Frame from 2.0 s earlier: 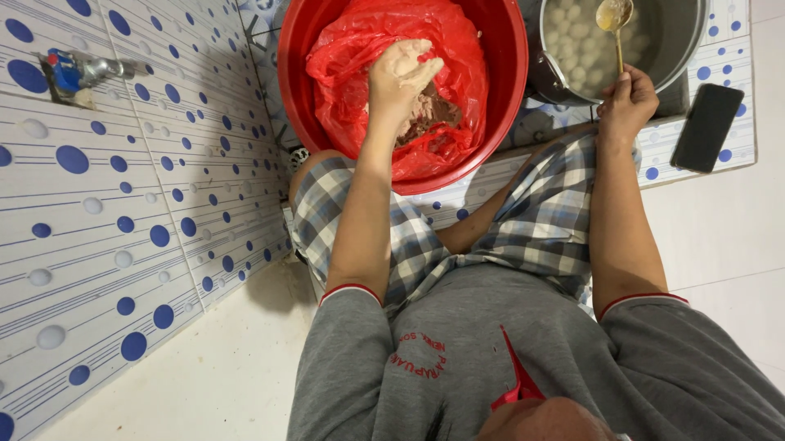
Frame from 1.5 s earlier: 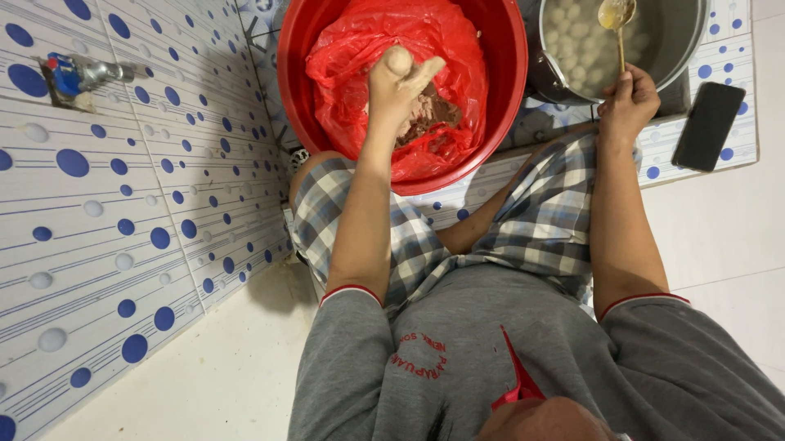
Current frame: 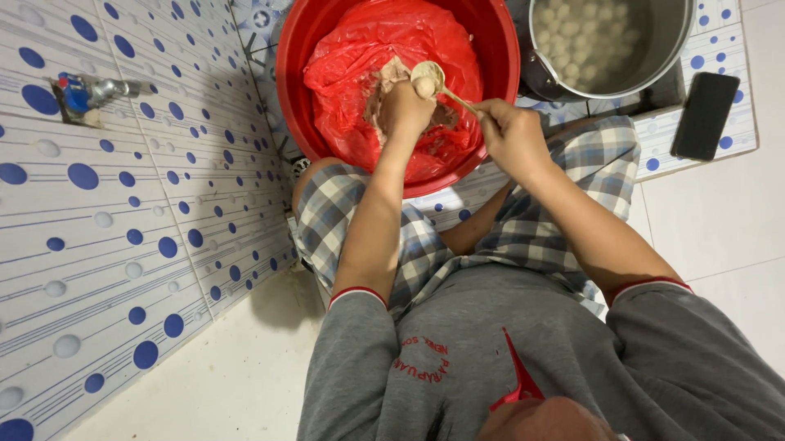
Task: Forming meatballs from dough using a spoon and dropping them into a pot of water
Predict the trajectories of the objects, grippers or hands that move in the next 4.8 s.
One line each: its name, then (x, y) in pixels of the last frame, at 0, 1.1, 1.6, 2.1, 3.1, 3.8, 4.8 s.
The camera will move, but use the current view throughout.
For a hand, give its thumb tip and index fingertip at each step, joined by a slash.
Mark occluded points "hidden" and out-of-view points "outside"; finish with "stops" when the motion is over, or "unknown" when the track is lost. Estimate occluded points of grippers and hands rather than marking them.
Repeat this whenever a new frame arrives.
gold metal spoon: (446, 92) (595, 34) (458, 132) (469, 114) (471, 75) (442, 77) (439, 71)
beige meatball dough: (399, 88) (412, 94) (419, 96) (421, 94) (404, 92) (402, 93) (397, 92)
round beige meatball: (423, 87) (579, 23) hidden hidden hidden hidden hidden
left hand: (428, 102)/(425, 100) (433, 98)/(414, 105) (445, 90)/(419, 90) (449, 79)/(456, 84) (443, 84)/(410, 104) (438, 89)/(412, 102) (434, 83)/(407, 104)
right hand: (481, 115)/(470, 111) (613, 56)/(605, 57) (492, 140)/(478, 140) (498, 123)/(486, 126) (501, 103)/(492, 96) (466, 98)/(461, 90) (462, 99)/(458, 86)

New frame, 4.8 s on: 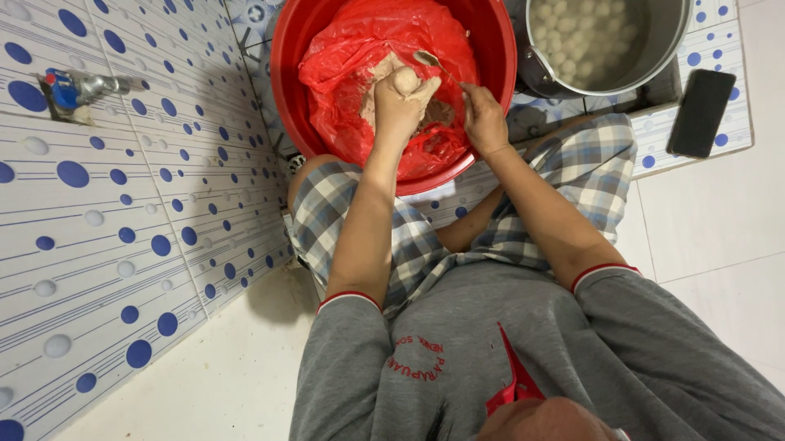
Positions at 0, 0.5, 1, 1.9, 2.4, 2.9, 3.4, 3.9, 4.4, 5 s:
gold metal spoon: (442, 67) (441, 68) (441, 68) (457, 53) (446, 60) (437, 88) (471, 92) (590, 29) (586, 20) outside
round beige meatball: hidden hidden hidden hidden (412, 84) (412, 84) (448, 78) (574, 23) hidden hidden
left hand: (437, 80)/(410, 101) (444, 85)/(435, 73) (417, 69)/(423, 91) (422, 64)/(427, 97) (448, 91)/(427, 96) (440, 91)/(434, 91) (424, 106)/(427, 104) (417, 111)/(421, 109) (403, 112)/(386, 94) (403, 130)/(385, 102)
right hand: (465, 96)/(461, 83) (465, 96)/(461, 83) (464, 96)/(461, 82) (485, 83)/(476, 77) (489, 99)/(481, 84) (472, 119)/(465, 104) (513, 110)/(503, 113) (607, 42)/(601, 44) (604, 38)/(600, 36) (631, 30)/(626, 21)

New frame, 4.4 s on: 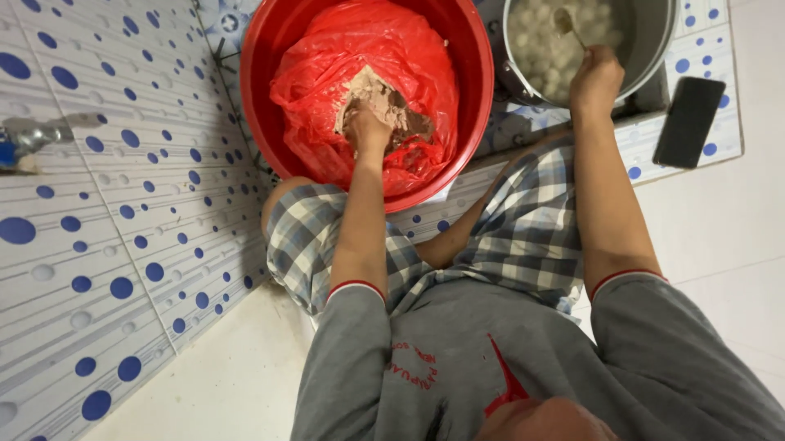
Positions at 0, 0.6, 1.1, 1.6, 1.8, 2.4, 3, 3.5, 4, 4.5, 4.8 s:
gold metal spoon: (573, 33) (605, 14) (533, 69) (537, 57) (540, 55) (562, 53) stops
beige meatball dough: (373, 105) (375, 110) (374, 111) (366, 121) (356, 119) (356, 133) (398, 134) (392, 141) (391, 133) (375, 117) (375, 108)
left hand: (385, 127)/(367, 109) (388, 143)/(369, 114) (396, 132)/(392, 131) (356, 78)/(361, 70) (339, 89)/(326, 66) (356, 97)/(333, 125) (417, 129)/(404, 113) (388, 102)/(391, 132) (392, 131)/(398, 114) (398, 99)/(396, 109) (391, 116)/(394, 106)
right hand: (591, 52)/(587, 50) (618, 47)/(612, 37) (562, 104)/(554, 100) (559, 91)/(552, 85) (562, 90)/(554, 85) (581, 89)/(574, 84) stops

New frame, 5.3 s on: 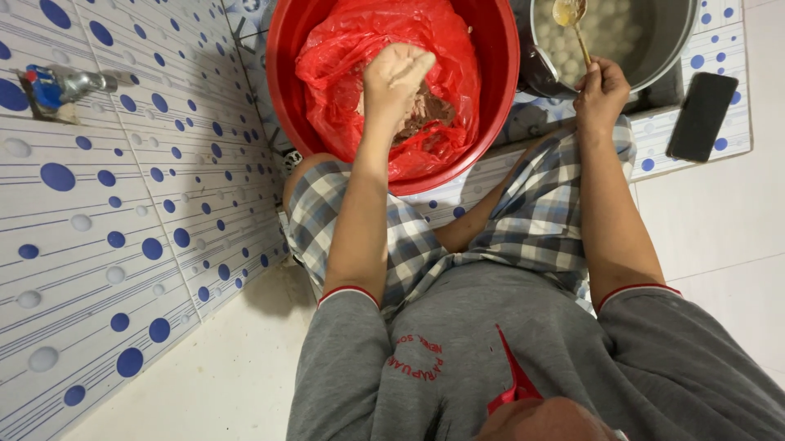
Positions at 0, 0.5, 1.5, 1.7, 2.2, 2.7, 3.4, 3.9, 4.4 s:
gold metal spoon: (577, 29) (578, 30) (580, 28) (567, 32) (453, 49) (439, 77) (582, 45) (618, 43) (480, 81)
round beige meatball: hidden hidden hidden hidden (409, 68) (416, 72) (565, 29) hidden hidden
left hand: (428, 60)/(423, 61) (437, 65)/(401, 85) (425, 60)/(414, 72) (429, 56)/(422, 68) (447, 74)/(428, 87) (437, 79)/(428, 80) (430, 85)/(424, 92) (428, 87)/(416, 98) (436, 79)/(426, 65)
right hand: (596, 62)/(586, 61) (596, 62)/(587, 59) (598, 63)/(589, 59) (590, 65)/(582, 63) (498, 90)/(490, 76) (474, 108)/(468, 95) (609, 72)/(598, 78) (638, 64)/(632, 60) (511, 111)/(504, 104)

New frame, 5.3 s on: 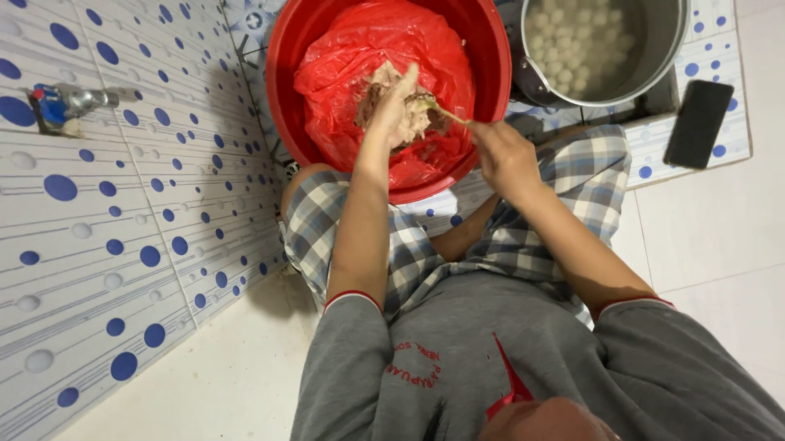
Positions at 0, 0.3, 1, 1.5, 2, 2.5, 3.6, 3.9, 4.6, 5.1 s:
gold metal spoon: (443, 111) (462, 88) (602, 78) (618, 60) (603, 55) (615, 45) stops
beige meatball dough: (401, 107) (388, 101) (386, 112) (395, 104) (388, 96) (399, 98) (412, 104) stops
left hand: (415, 66)/(415, 71) (402, 69)/(404, 89) (406, 140)/(387, 124) (420, 112)/(415, 115) (398, 69)/(395, 52) (423, 83)/(413, 77) (413, 69)/(422, 68) (436, 90)/(421, 79) (432, 83)/(415, 82) (408, 72)/(410, 95)
right hand: (480, 136)/(470, 125) (504, 122)/(489, 103) (626, 97)/(624, 93) (636, 82)/(635, 82) (622, 85)/(616, 75) (630, 83)/(624, 73) stops

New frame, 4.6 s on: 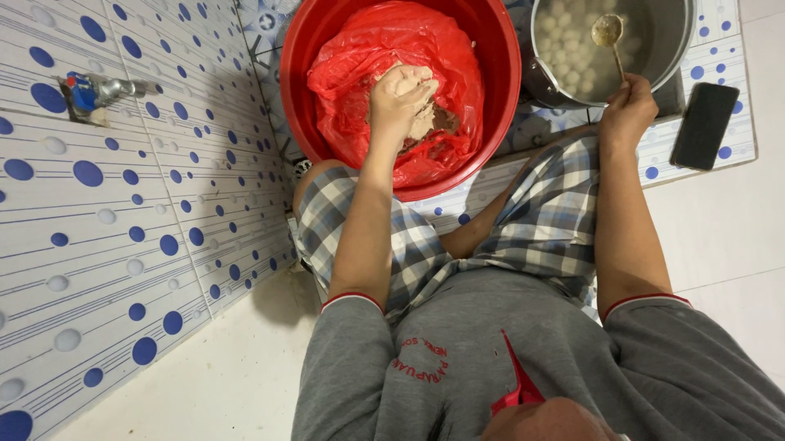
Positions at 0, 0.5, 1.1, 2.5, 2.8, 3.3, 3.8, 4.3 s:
gold metal spoon: (614, 48) (611, 47) (612, 47) (615, 48) (615, 47) (537, 50) (453, 70) (449, 93)
left hand: (433, 84)/(417, 82) (410, 72)/(411, 94) (432, 87)/(418, 92) (433, 82)/(430, 74) (436, 91)/(425, 81) (445, 82)/(429, 91) (454, 89)/(432, 102) (442, 99)/(432, 101)
right hand: (630, 85)/(623, 74) (629, 85)/(620, 76) (631, 84)/(622, 75) (630, 87)/(623, 76) (631, 87)/(623, 77) (569, 84)/(561, 77) (496, 106)/(489, 92) (482, 121)/(473, 109)

